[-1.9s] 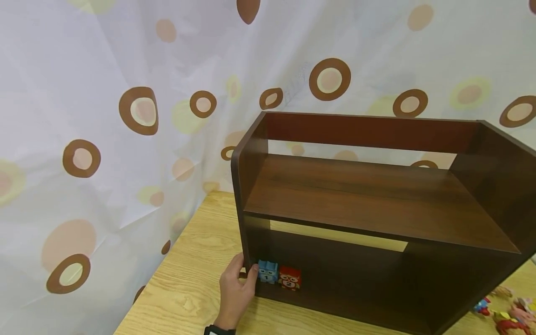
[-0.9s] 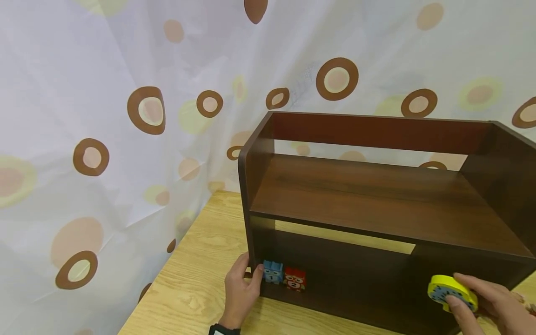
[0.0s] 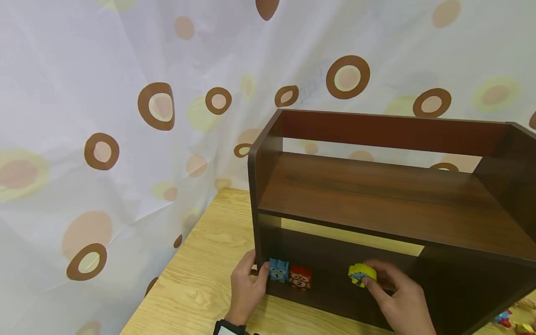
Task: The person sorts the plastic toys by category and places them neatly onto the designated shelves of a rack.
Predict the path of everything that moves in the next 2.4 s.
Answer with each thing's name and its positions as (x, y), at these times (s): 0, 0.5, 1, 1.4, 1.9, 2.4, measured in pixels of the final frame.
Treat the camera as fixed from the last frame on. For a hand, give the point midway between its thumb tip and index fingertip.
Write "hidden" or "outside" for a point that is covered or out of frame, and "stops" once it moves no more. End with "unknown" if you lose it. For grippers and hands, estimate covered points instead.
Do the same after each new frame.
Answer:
yellow and blue round toy: (362, 274) (330, 280) (323, 280) (324, 284) stops
right hand: (365, 266) (336, 276) (329, 275) (328, 279) (331, 273) (358, 269)

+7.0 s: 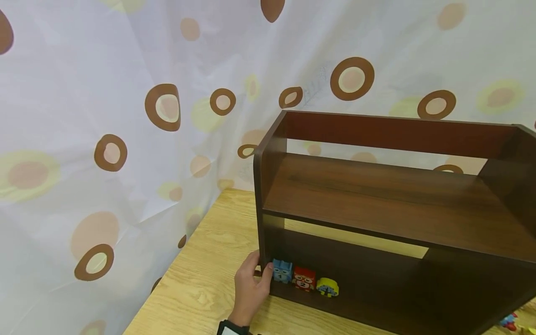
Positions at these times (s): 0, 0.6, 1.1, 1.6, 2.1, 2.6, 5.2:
orange toy car: hidden hidden (408, 303) (389, 301) (371, 299) (360, 295) (360, 299)

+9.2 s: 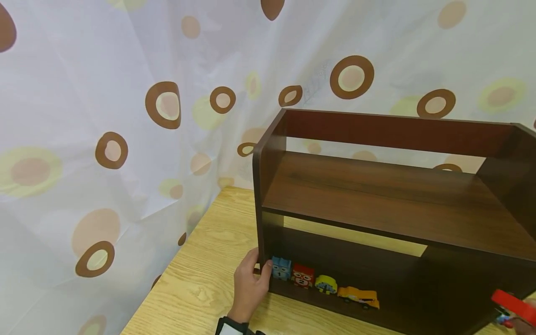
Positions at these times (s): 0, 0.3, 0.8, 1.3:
red toy car: hidden (436, 290) (418, 295) (409, 300)

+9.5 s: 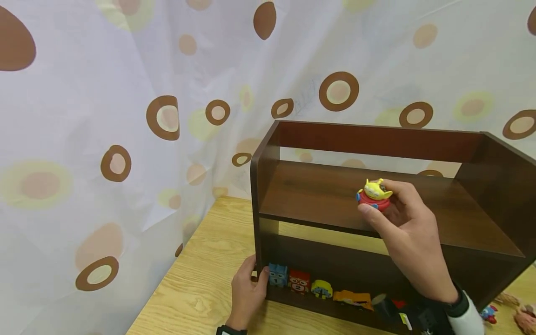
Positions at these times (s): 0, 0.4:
alien figure in red vehicle: (374, 195) (329, 181)
right hand: (367, 194) (328, 180)

